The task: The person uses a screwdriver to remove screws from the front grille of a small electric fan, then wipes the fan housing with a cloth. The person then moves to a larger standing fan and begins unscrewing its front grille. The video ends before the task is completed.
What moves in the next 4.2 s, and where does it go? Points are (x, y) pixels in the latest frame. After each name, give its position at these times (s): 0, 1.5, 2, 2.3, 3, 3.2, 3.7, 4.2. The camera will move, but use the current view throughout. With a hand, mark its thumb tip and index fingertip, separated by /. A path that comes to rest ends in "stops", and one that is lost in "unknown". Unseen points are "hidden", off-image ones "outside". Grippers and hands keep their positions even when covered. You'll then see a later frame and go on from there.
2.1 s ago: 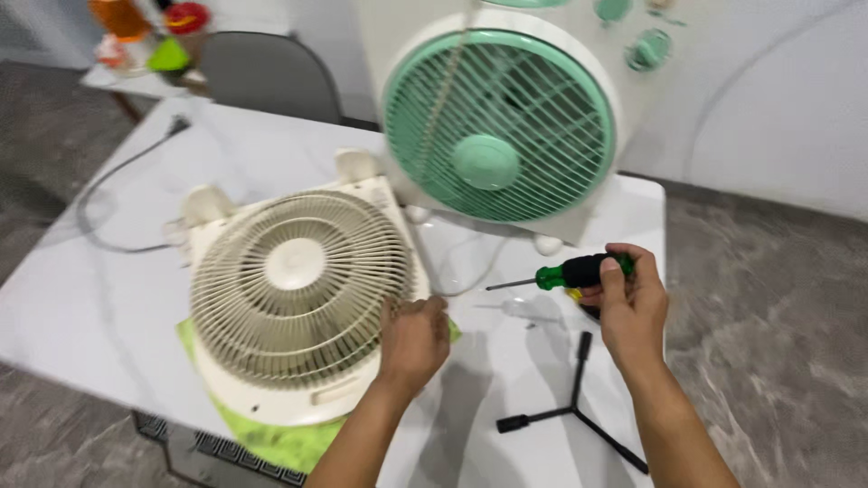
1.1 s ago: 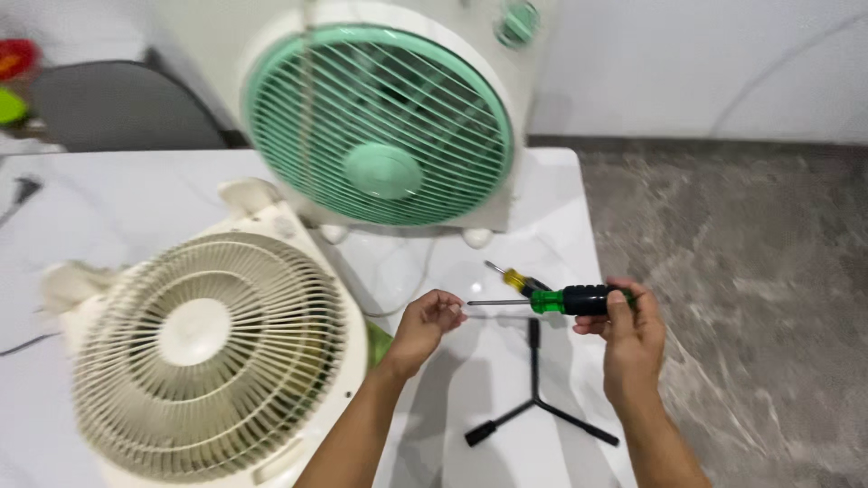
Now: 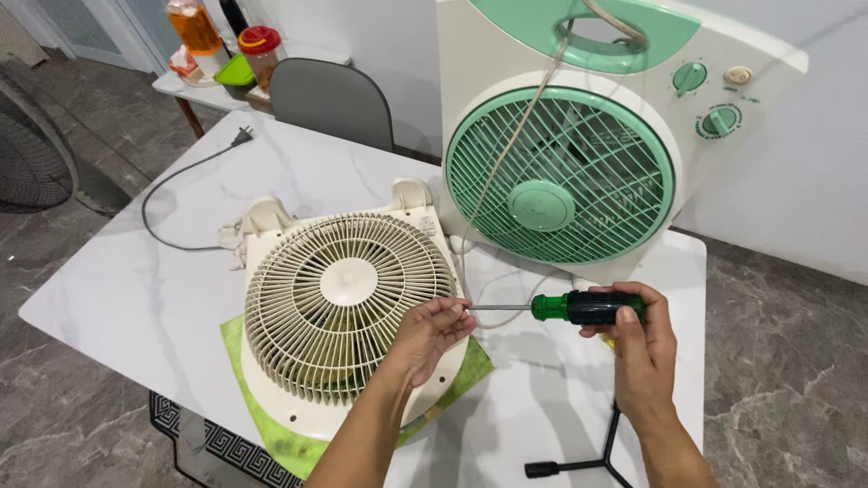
cream box fan: (350, 309) (350, 309) (354, 310) (352, 310) (332, 310) (324, 309) (328, 309) (329, 304)
green and black screwdriver: (570, 308) (528, 313) (558, 312) (558, 310) (525, 296) (513, 300) (514, 338) (463, 360)
small metal screw: (468, 308) (444, 295) (468, 285) (467, 284) (434, 284) (426, 298) (424, 345) (396, 383)
left hand: (458, 307)/(467, 307) (394, 300)/(426, 304) (444, 345)/(424, 287) (438, 347)/(418, 287) (377, 387)/(378, 315) (344, 414)/(366, 340) (369, 404)/(367, 359) (389, 388)/(386, 339)
right hand: (625, 307)/(614, 287) (562, 309)/(555, 310) (595, 310)/(586, 310) (593, 309)/(585, 307) (559, 293)/(567, 289) (543, 292)/(562, 287) (537, 328)/(565, 316) (476, 352)/(501, 329)

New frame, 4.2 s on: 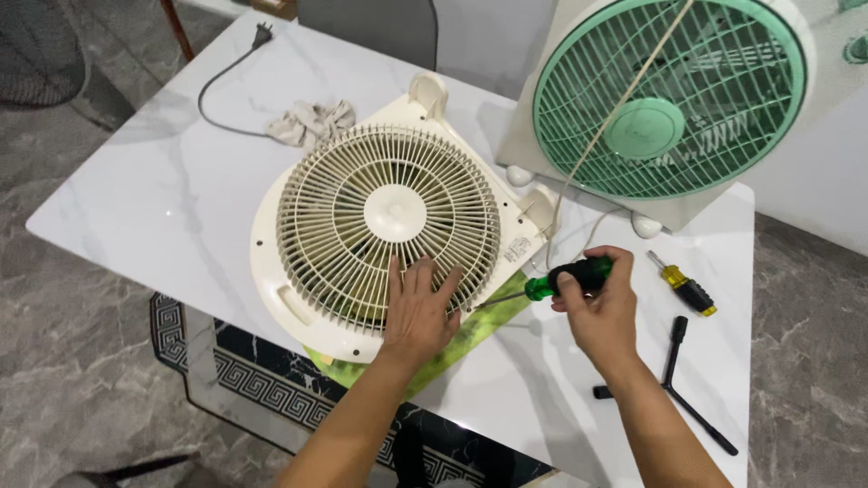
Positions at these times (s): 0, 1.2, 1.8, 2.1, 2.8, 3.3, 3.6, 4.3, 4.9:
green and black screwdriver: (549, 285) (517, 293) (517, 292) (511, 292) (489, 288) (485, 291) (490, 283) (492, 288) (497, 283)
left hand: (458, 315)/(457, 266) (455, 315)/(455, 266) (454, 313)/(455, 264) (455, 313)/(456, 264) (448, 311)/(457, 285) (486, 313)/(477, 291) (492, 314)/(488, 300) (496, 314)/(488, 291) (495, 314)/(487, 287)
right hand: (565, 276)/(592, 254) (524, 294)/(547, 265) (521, 295)/(543, 266) (513, 296)/(536, 266) (498, 305)/(488, 274) (484, 293)/(488, 263) (470, 291)/(505, 277) (488, 296)/(503, 277) (490, 281)/(516, 266)

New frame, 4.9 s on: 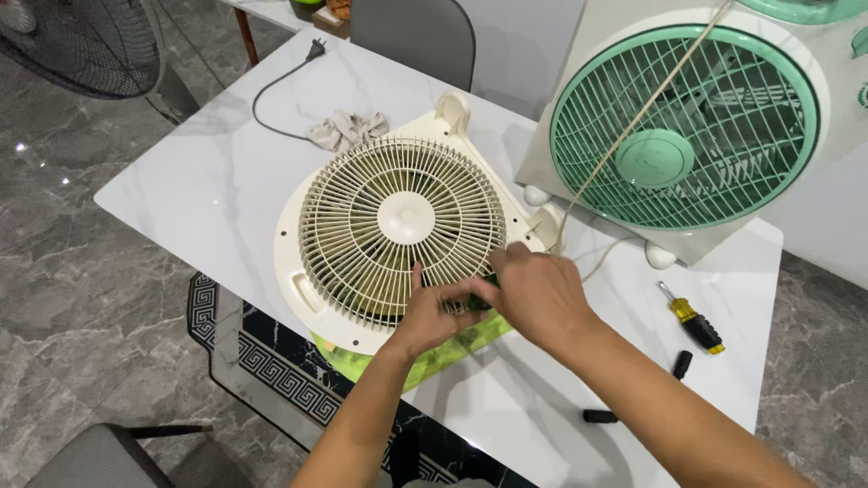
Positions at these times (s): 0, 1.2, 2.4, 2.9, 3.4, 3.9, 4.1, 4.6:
green and black screwdriver: (486, 287) (485, 289) (480, 290) (476, 300) (482, 298) (503, 292) (536, 268) (597, 298)
left hand: (484, 319)/(481, 293) (486, 323)/(485, 306) (485, 318)/(486, 298) (477, 330)/(478, 292) (480, 329)/(478, 302) (477, 324)/(480, 301) (477, 315)/(476, 293) (487, 301)/(483, 291)
right hand: (479, 285)/(506, 274) (470, 295)/(512, 288) (475, 292)/(497, 282) (473, 319)/(471, 290) (471, 305)/(491, 283) (497, 286)/(513, 272) (564, 254)/(566, 252) (614, 321)/(595, 303)

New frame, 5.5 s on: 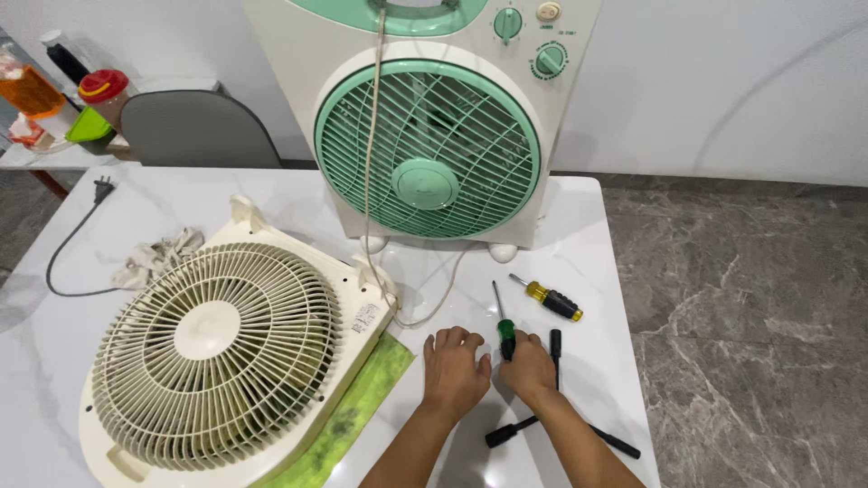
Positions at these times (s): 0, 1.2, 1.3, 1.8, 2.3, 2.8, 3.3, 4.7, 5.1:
cream box fan: (224, 352) (214, 361) (246, 354) (237, 348) (247, 342) (149, 339) (95, 258) (146, 183) (146, 183)
white rag: (156, 258) (156, 258) (156, 258) (156, 258) (156, 258) (156, 258) (156, 258) (156, 258) (130, 275)
left hand: (485, 360)/(481, 343) (110, 442)/(89, 449) (119, 433)/(114, 443) (125, 412)/(160, 421) (107, 409)/(153, 414) outside outside (17, 182)/(15, 160) (107, 290)/(113, 274)
right hand: (507, 361)/(513, 338) (193, 407)/(178, 388) (176, 417)/(163, 397) (143, 468)/(126, 437) (278, 345)/(327, 307) (228, 297)/(250, 281) (81, 296)/(95, 209) (55, 173)/(34, 159) (100, 284)/(92, 265)

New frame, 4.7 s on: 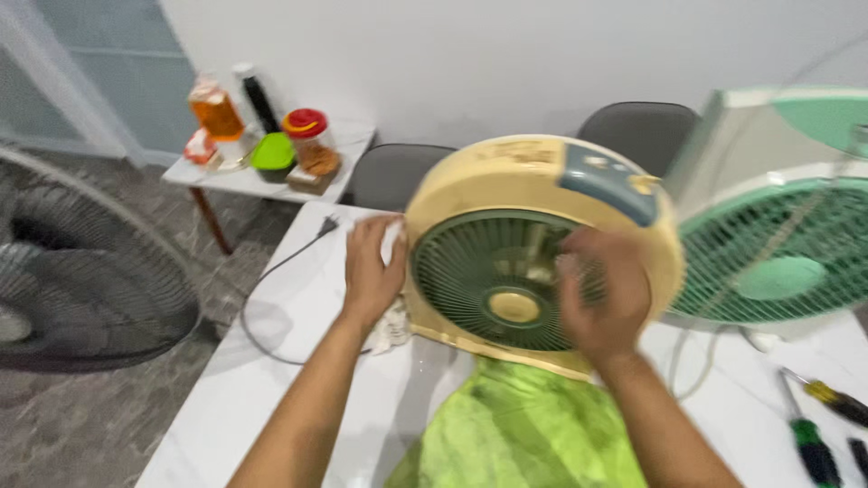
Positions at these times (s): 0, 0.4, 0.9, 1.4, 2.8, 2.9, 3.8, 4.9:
cream box fan: (536, 260) (536, 260) (536, 260) (536, 260) (546, 262) (553, 262) (510, 264) (526, 259)
white rag: (391, 325) (373, 319) (385, 309) (426, 287) (349, 263) (304, 247) (572, 121) (648, 197)
left hand: (401, 243)/(396, 222) (354, 334)/(355, 317) (348, 309)/(355, 296) (403, 266)/(418, 240) (319, 253)/(311, 236) (303, 233)/(300, 213) (435, 131)/(463, 148) (470, 165)/(459, 162)
right hand: (570, 264)/(572, 252) (382, 334)/(370, 313) (394, 311)/(401, 295) (436, 281)/(430, 275) (424, 232)/(433, 240) (429, 233)/(436, 242) (561, 156)/(559, 121) (629, 227)/(642, 199)

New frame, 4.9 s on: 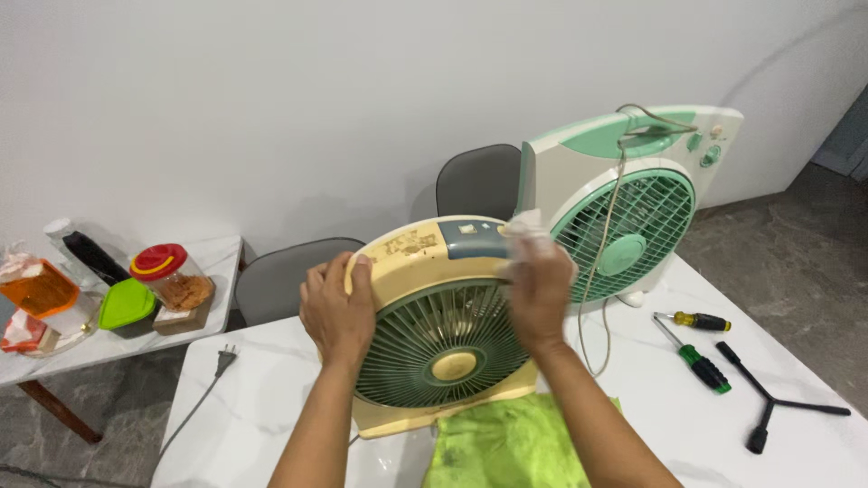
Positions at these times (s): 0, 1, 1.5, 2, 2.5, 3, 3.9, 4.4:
white rag: (523, 236) (436, 350) (443, 358) (469, 352) (467, 387) (464, 377) (450, 347) (505, 327)
left hand: (363, 262)/(351, 259) (363, 260)/(356, 256) (362, 264)/(351, 256) (364, 267)/(351, 258) (362, 265)/(353, 257) (359, 262)/(350, 255) (407, 296)/(352, 264) (415, 308)/(356, 251)
right hand: (520, 266)/(520, 240) (430, 387)/(413, 361) (451, 375)/(440, 358) (473, 358)/(467, 342) (479, 397)/(470, 380) (471, 380)/(491, 361) (450, 361)/(440, 334) (513, 330)/(528, 298)

